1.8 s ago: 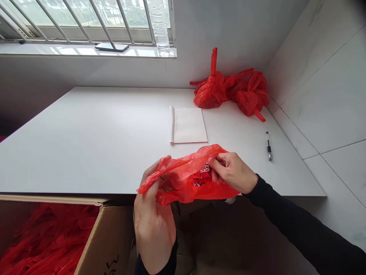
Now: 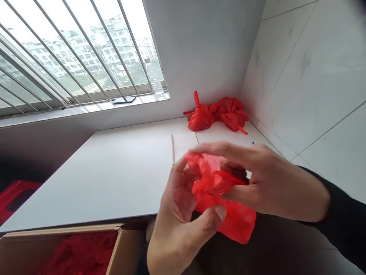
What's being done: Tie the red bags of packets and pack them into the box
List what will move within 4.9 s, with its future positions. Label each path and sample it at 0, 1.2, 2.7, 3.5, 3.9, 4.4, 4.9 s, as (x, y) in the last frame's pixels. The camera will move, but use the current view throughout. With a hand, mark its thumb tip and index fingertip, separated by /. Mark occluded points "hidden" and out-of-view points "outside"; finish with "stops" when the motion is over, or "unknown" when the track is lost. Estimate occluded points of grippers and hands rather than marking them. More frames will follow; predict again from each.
red plastic bag of packets: (223, 197) (191, 180) (188, 207) (166, 185) (175, 182) (181, 171) (183, 173)
left hand: (218, 203)/(195, 155) (198, 147)/(201, 158) (183, 189)/(185, 173) (167, 175)/(169, 170) (172, 175)/(177, 158) (164, 178)/(168, 166) (166, 178)/(172, 192)
right hand: (222, 177)/(201, 157) (196, 147)/(176, 134) (188, 183)/(178, 176) (169, 169)/(169, 167) (180, 156)/(181, 160) (195, 157)/(193, 159) (204, 156)/(199, 158)

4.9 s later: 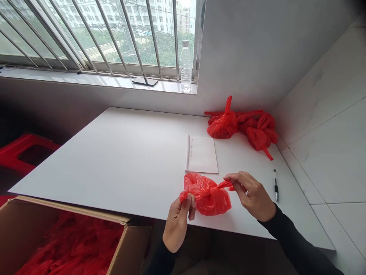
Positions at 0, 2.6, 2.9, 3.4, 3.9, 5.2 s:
red plastic bag of packets: (222, 125) (220, 129) (232, 176) (226, 200) (227, 192) (222, 212)
left hand: (188, 196)/(192, 213) (161, 167)/(160, 162) (225, 186)/(221, 170) (210, 181)/(212, 179) (205, 175)/(203, 172) (207, 188)/(209, 188)
right hand: (233, 181)/(225, 181) (229, 131)/(230, 134) (238, 172)/(236, 175) (245, 182)/(238, 181) (253, 178)/(250, 179) (234, 212)/(224, 206)

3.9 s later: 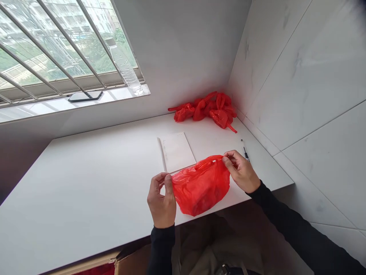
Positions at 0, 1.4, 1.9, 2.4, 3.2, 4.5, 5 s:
red plastic bag of packets: (200, 186) (201, 206) (202, 200) (204, 199) (200, 206) (197, 206) (196, 211)
pink patterned packet: hidden (202, 204) (203, 191) (204, 196) (206, 203) (200, 208) (216, 206)
left hand: (176, 178)/(175, 176) (176, 194)/(180, 190) (176, 193)/(181, 191) (177, 194)/(183, 194) (177, 198)/(183, 197) (183, 198)/(191, 199) (188, 200)/(196, 200)
right hand: (219, 162)/(219, 163) (215, 198)/(207, 196) (210, 180)/(206, 184) unknown

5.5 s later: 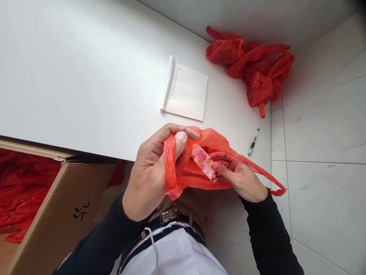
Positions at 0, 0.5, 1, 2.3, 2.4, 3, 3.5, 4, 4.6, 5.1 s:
red plastic bag of packets: (206, 159) (207, 159) (207, 160) (205, 159) (205, 159) (211, 159) (212, 164) (236, 172) hidden hidden
pink patterned packet: (204, 161) (203, 160) (202, 160) (200, 158) (200, 158) (201, 157) (201, 159) (225, 164) hidden hidden
left hand: (197, 135)/(200, 143) (194, 132)/(199, 141) (192, 132)/(198, 141) (193, 132)/(197, 141) (194, 132)/(197, 141) (196, 135)/(201, 142) (193, 148)/(195, 152) (218, 166)/(215, 136) unknown
right hand: (214, 161)/(210, 158) (213, 168)/(208, 155) (212, 167)/(209, 155) (207, 166)/(206, 155) (208, 166)/(206, 155) (237, 183)/(234, 163) (276, 187)/(277, 176) (238, 227)/(253, 171) unknown

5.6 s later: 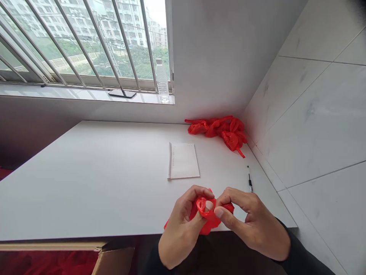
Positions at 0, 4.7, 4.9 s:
red plastic bag of packets: (197, 128) (200, 141) (212, 159)
left hand: (209, 200)/(213, 200) (143, 172)/(143, 166) (195, 181)/(195, 171)
right hand: (218, 209)/(224, 220) (213, 151)/(210, 144) (217, 184)/(210, 171)

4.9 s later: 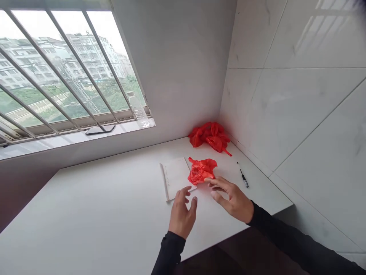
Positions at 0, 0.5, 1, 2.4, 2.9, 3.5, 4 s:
red plastic bag of packets: (201, 171) (217, 202) (214, 210) (216, 215) (220, 206) (212, 217) (220, 227)
left hand: (194, 197)/(191, 187) (208, 207)/(211, 202) (203, 210)/(204, 206) (187, 231)/(183, 223) (209, 201)/(209, 198) (203, 197)/(214, 205) (200, 217)/(212, 198)
right hand: (212, 194)/(203, 183) (224, 196)/(218, 191) (224, 195)/(222, 195) (262, 233)/(243, 210) (225, 195)/(225, 197) (219, 203)/(218, 209) (208, 204)/(202, 206)

